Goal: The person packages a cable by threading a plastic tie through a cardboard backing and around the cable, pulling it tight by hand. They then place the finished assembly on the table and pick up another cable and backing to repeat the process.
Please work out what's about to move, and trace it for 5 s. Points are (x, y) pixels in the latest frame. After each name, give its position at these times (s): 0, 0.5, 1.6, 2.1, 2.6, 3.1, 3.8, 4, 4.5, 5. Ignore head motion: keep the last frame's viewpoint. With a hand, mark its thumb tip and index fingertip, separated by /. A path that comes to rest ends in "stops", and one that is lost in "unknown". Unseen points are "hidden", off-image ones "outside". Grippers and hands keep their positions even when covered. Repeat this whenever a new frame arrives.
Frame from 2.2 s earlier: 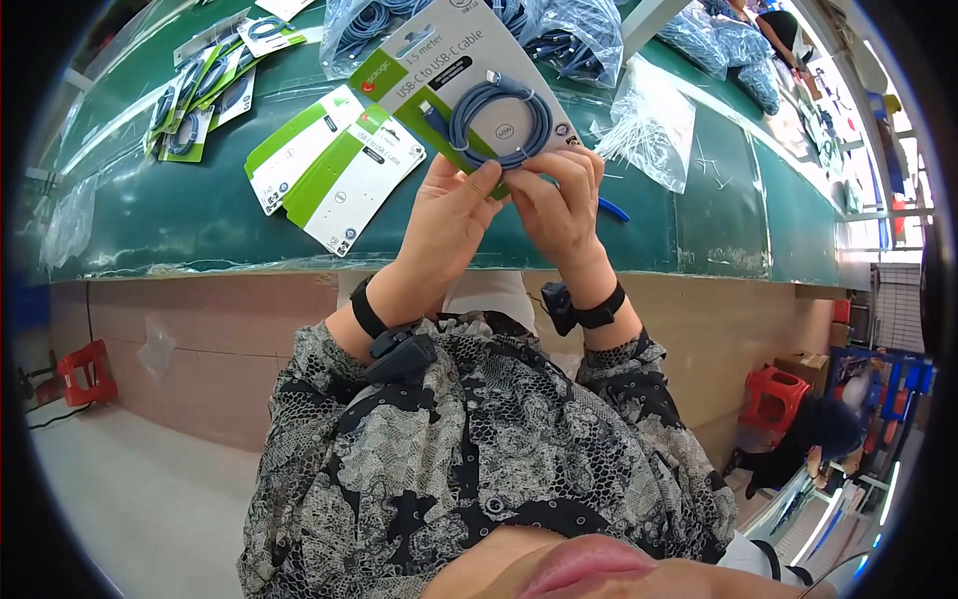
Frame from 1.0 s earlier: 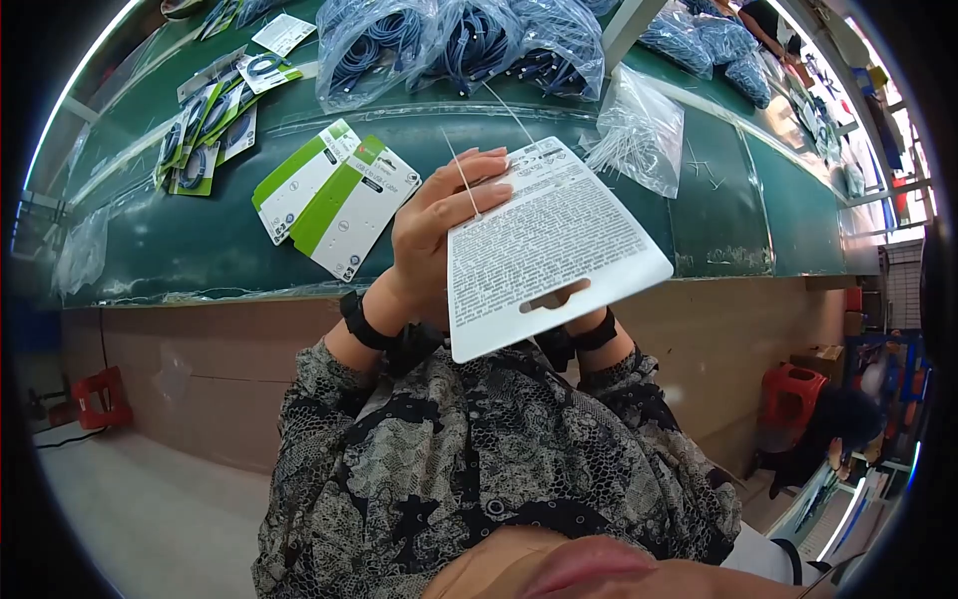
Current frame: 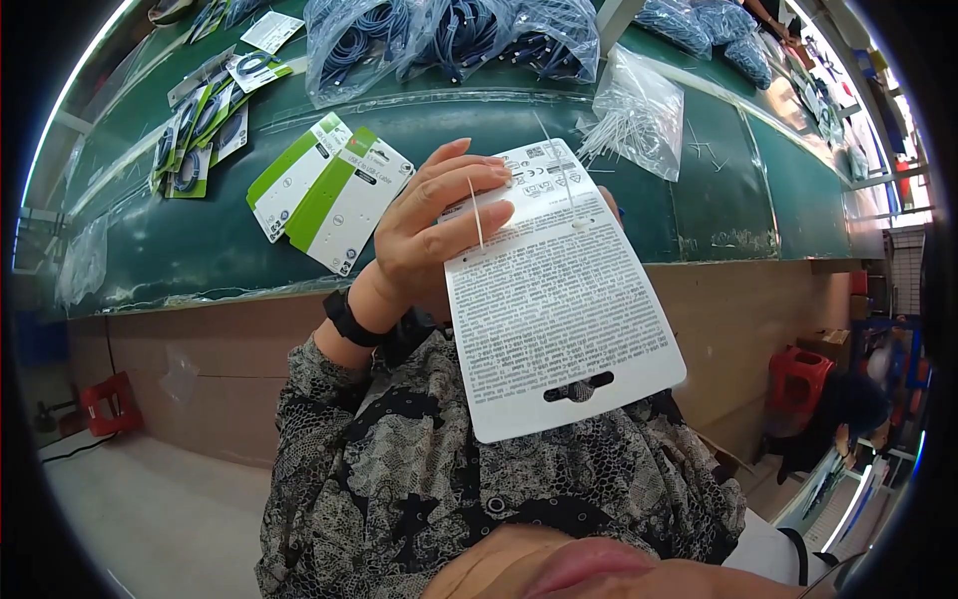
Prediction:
green and white card with coiled blue cable: (557, 288) (439, 86) (528, 145) (492, 122) (474, 124) (487, 140) (406, 302) (494, 298) (446, 113) (435, 95)
white plastic zip tie: hidden (495, 161) hidden (505, 209) (498, 192) (511, 210) (491, 222) (505, 192) (472, 166) (470, 152)
left hand: (516, 258)/(512, 210) (461, 154)/(450, 126) (456, 165)/(459, 130) (471, 200)/(470, 157) (472, 194)/(467, 153) (476, 204)/(481, 170) (426, 281)/(456, 253) (477, 269)/(482, 221) (460, 184)/(447, 157) (465, 160)/(454, 138)
right hand: (561, 202)/(540, 184) (515, 166)/(524, 152) (497, 167)/(499, 156) (524, 161)/(517, 142) (498, 169)/(496, 132) (520, 179)/(519, 163) (515, 212)/(503, 197) (522, 189)/(508, 173) (485, 176)/(494, 166) (493, 153)/(489, 132)

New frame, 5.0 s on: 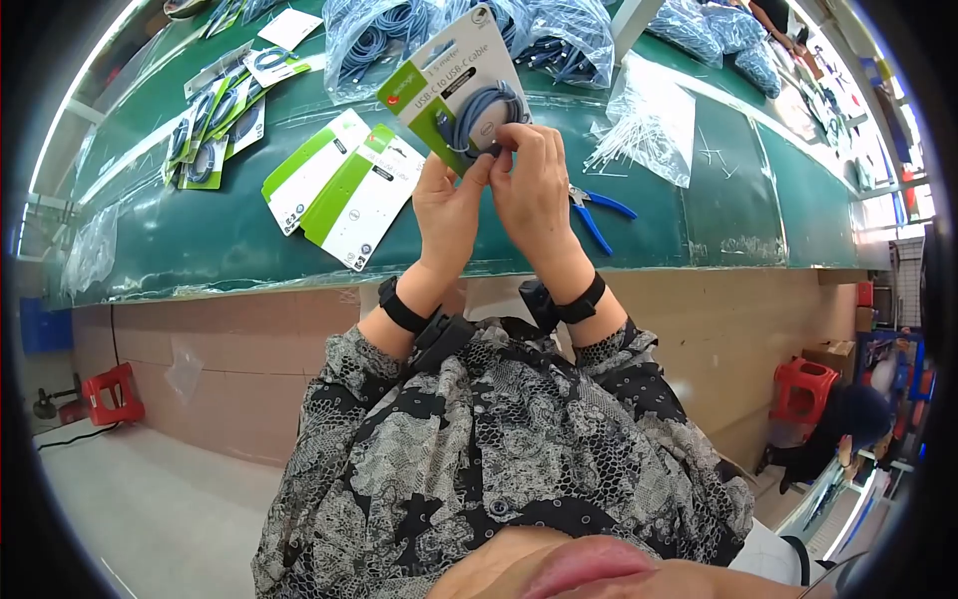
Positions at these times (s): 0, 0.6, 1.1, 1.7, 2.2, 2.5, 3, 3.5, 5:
green and white card with coiled blue cable: (458, 93) (474, 88) (449, 85) (447, 84) (448, 86) (440, 81) (430, 90) (428, 77) (443, 85)
white plastic zip tie: (491, 150) (491, 137) (494, 136) (507, 144) (505, 149) (485, 132) (483, 131) (470, 123) (460, 126)
left hand: (486, 158)/(475, 136) (483, 150)/(471, 128) (475, 144)/(467, 124) (472, 145)/(465, 121) (474, 147)/(465, 126) (468, 138)/(460, 118) (464, 139)/(456, 121) (455, 135)/(443, 121) (456, 143)/(440, 123)
right hand: (512, 152)/(510, 130) (508, 144)/(513, 127) (508, 146)/(513, 131) (541, 156)/(536, 154) (520, 156)/(529, 143) (514, 143)/(509, 124) (506, 114)/(499, 94) (503, 135)/(490, 121) (487, 146)/(476, 133)

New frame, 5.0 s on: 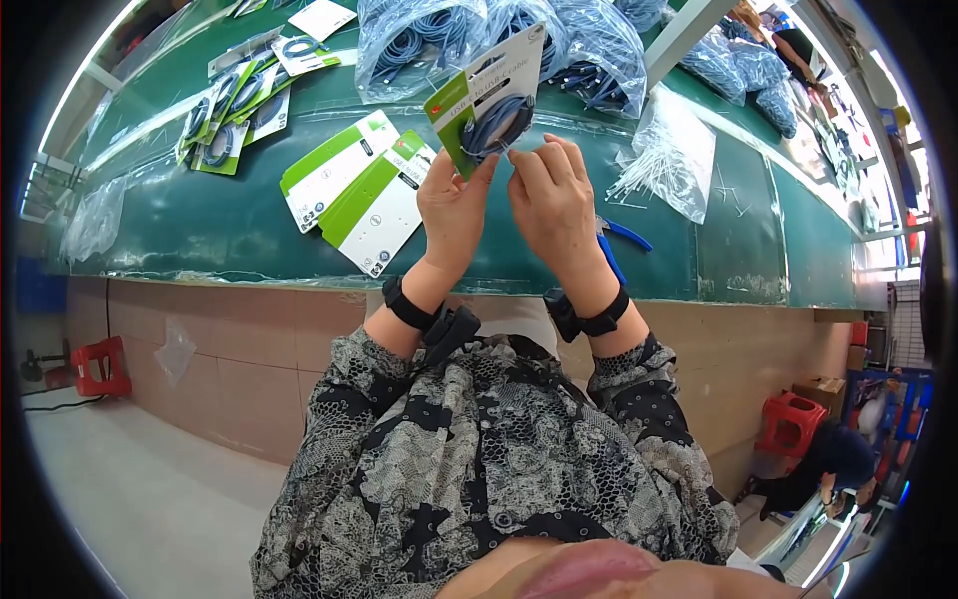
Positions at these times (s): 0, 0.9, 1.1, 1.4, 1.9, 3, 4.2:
green and white card with coiled blue cable: (488, 102) (524, 205) (494, 147) (494, 147) (489, 137) (467, 146) (310, 52)
white plastic zip tie: (501, 147) (535, 206) (532, 242) (531, 249) (527, 209) hidden hidden
left hand: (494, 162)/(480, 140) (502, 214)/(505, 193) (502, 226)/(502, 193) (503, 233)/(502, 193) (501, 210)/(504, 181) (475, 191)/(471, 170) (427, 66)/(423, 57)
right hand: (524, 170)/(517, 156) (583, 148)/(580, 131) (544, 196)/(529, 185) (534, 207)/(521, 185) (532, 196)/(531, 159) (498, 121)/(494, 125) (576, 179)/(566, 175)

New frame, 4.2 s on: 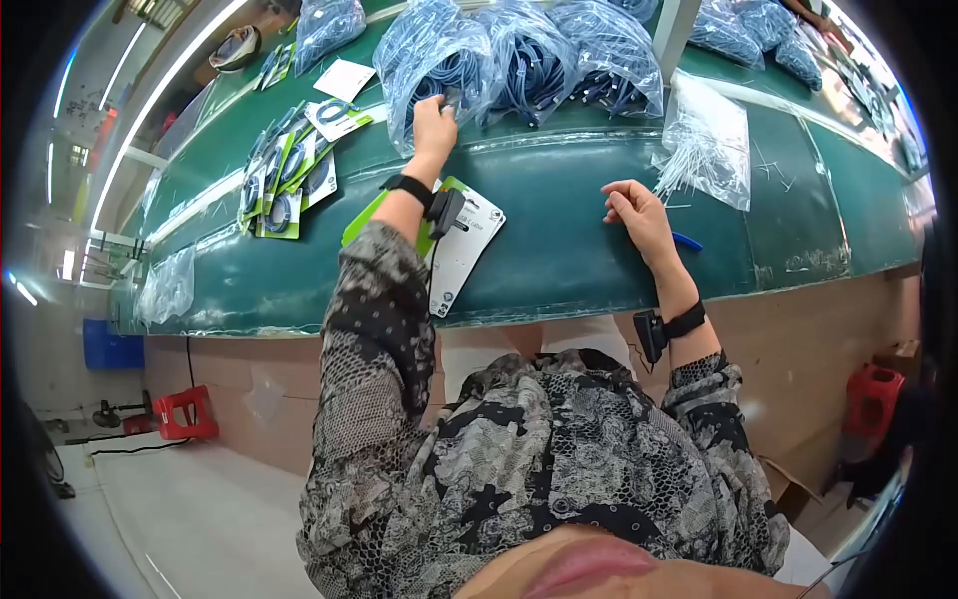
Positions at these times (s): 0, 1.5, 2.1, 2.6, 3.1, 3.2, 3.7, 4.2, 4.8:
coiled blue USB cable: (442, 93) (538, 177) (557, 203) (564, 206) (565, 215) (565, 216) (558, 217) (573, 232) (574, 239)
left hand: (452, 109)/(446, 100) (498, 225)/(504, 222) (502, 219)/(516, 222) (502, 229)/(518, 238) (517, 235)/(530, 248) (516, 235)/(533, 244) (523, 231)/(545, 238) (537, 241)/(557, 248) (531, 241)/(545, 250)
right hand: (612, 194)/(603, 191) (570, 194)/(556, 185) (593, 195)/(574, 179) (613, 197)/(585, 183) (609, 202)/(585, 190) (611, 202)/(587, 190) (624, 211)/(590, 196) (613, 220)/(586, 210) (605, 230)/(586, 224)

